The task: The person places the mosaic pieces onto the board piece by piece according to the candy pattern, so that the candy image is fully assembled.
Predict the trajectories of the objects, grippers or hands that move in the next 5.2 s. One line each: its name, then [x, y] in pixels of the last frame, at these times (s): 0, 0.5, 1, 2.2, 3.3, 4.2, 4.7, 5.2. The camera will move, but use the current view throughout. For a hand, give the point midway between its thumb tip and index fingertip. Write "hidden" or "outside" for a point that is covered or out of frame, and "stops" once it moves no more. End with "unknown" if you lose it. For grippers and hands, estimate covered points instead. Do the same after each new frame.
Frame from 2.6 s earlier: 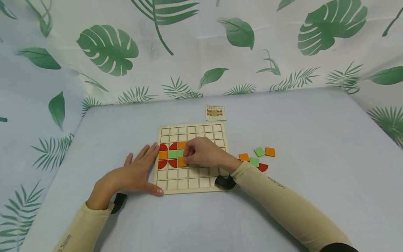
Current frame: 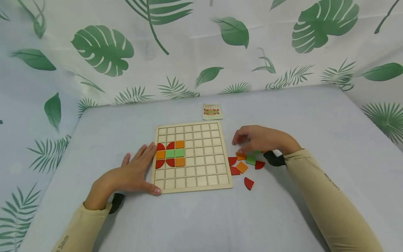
orange square tile: [241, 155] [239, 152] [237, 145] [219, 142] [189, 139] [189, 144] stops
right hand: [242, 149] [242, 151] [241, 147] [227, 140] [198, 138] [198, 142] [198, 141] [204, 148]

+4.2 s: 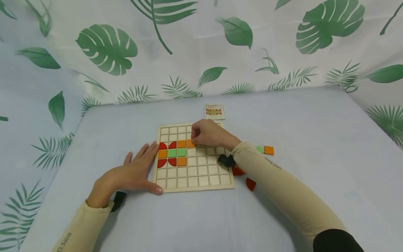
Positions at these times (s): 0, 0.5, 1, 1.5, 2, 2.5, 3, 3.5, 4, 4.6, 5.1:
green square tile: [259, 149] [259, 149] [259, 149] [259, 149] [259, 149] [258, 150] [253, 145] [247, 141] [242, 141] [225, 140] [213, 146]
right hand: [200, 142] [200, 141] [206, 148] [225, 146] [254, 139] [260, 147] [257, 144] [253, 142] [247, 138] [233, 137] [221, 144]

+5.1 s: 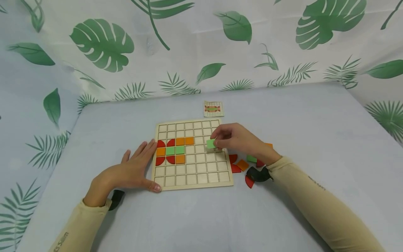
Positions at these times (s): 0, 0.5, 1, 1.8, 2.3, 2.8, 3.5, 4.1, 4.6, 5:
green square tile: [212, 143] [199, 143] [191, 147] stops
right hand: [220, 142] [208, 142] [200, 145] [198, 147] [201, 149] [211, 152] [236, 154] [244, 152] [270, 143] [266, 141]

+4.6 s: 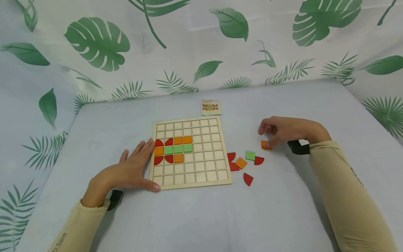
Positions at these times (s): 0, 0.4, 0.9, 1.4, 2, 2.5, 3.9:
orange square tile: [266, 145] [260, 141] [249, 135] [242, 137] [225, 139] [210, 147] [189, 157]
right hand: [268, 141] [264, 139] [256, 135] [249, 135] [234, 138] [221, 145] [199, 155]

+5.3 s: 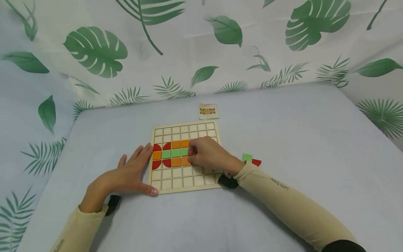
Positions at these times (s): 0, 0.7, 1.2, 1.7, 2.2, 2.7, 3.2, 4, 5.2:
red quarter-circle tile: [228, 160] [228, 160] [228, 160] [228, 160] [228, 160] [228, 159] [228, 158] [228, 157] [225, 150]
right hand: [197, 159] [202, 162] [224, 151] [234, 155] [234, 156] [234, 157] [234, 156] [243, 157] [232, 152]

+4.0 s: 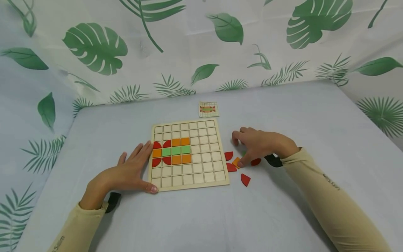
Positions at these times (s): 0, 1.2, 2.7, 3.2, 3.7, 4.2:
red quarter-circle tile: [229, 155] [225, 148] [197, 136] [194, 139] stops
right hand: [243, 156] [232, 150] [205, 136] [202, 138] [203, 139] [208, 144]

